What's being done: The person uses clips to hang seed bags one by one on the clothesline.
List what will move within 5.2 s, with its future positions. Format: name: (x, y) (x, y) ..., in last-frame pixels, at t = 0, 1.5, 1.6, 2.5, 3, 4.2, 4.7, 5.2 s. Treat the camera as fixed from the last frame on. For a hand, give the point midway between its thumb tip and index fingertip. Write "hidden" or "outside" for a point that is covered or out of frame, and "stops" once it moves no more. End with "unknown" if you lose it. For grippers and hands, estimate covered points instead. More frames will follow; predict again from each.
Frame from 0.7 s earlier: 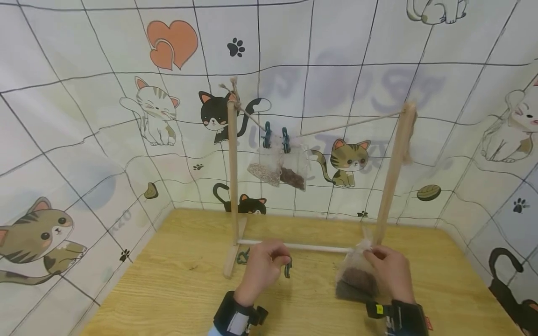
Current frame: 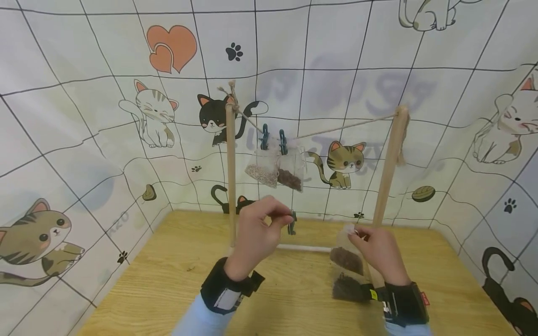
dark green plastic clip: (292, 223) hidden hidden (314, 142) (313, 138) (313, 144) stops
clear bag of brown seeds: (346, 252) (326, 178) (324, 174) (317, 169) (316, 168) (314, 173) stops
right hand: (353, 234) (336, 157) (334, 153) (325, 145) (323, 145) (336, 158) (353, 192) (347, 224)

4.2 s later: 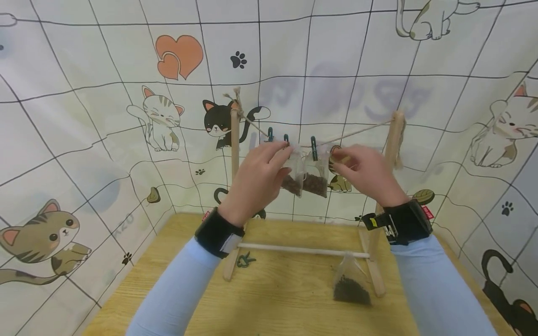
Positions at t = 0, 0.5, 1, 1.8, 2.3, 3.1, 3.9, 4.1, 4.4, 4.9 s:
dark green plastic clip: (245, 260) (245, 260) hidden hidden hidden hidden hidden (274, 247) (287, 251) (294, 251)
left hand: (294, 159) (279, 188) (274, 219) (260, 235) (254, 247) (255, 265) unknown
right hand: (336, 161) (353, 194) (348, 226) (336, 248) (312, 253) (308, 256) (304, 258) (302, 256) (299, 256) (297, 257)

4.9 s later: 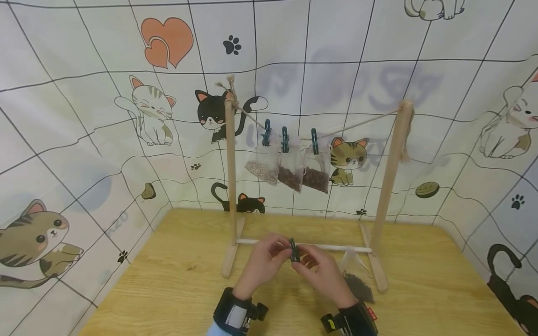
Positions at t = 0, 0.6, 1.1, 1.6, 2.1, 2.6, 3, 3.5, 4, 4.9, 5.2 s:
dark green plastic clip: (294, 250) (296, 252) (294, 251) (292, 252) (290, 255) (287, 258) (289, 257) (296, 255) (304, 244) (333, 181) (345, 153)
clear bag of black seeds: (357, 279) (357, 279) (357, 279) (357, 279) (352, 280) (352, 280) (354, 281) (363, 281) (371, 276) (429, 242) (422, 219)
left hand: (294, 249) (296, 249) (293, 249) (292, 248) (289, 248) (287, 250) (288, 251) (294, 252) (303, 242) (335, 176) (348, 145)
right hand: (297, 256) (302, 257) (314, 251) (355, 249) (355, 258) (356, 258) (357, 264) (359, 266) (357, 256) (367, 204) (369, 188)

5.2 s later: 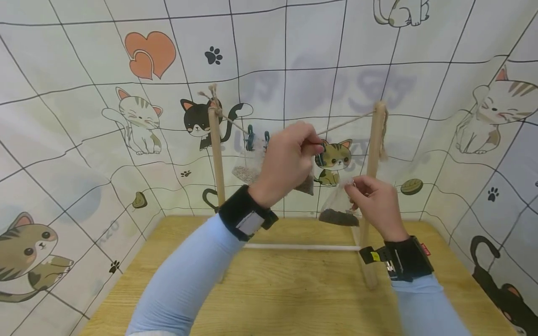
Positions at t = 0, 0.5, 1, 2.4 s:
dark green plastic clip: (320, 154) (324, 129) (324, 131) (326, 136)
clear bag of black seeds: (339, 206) (343, 187) (339, 183) (326, 168)
left hand: (323, 147) (326, 118) (326, 119) (329, 123)
right hand: (349, 187) (353, 168) (348, 161) (336, 140)

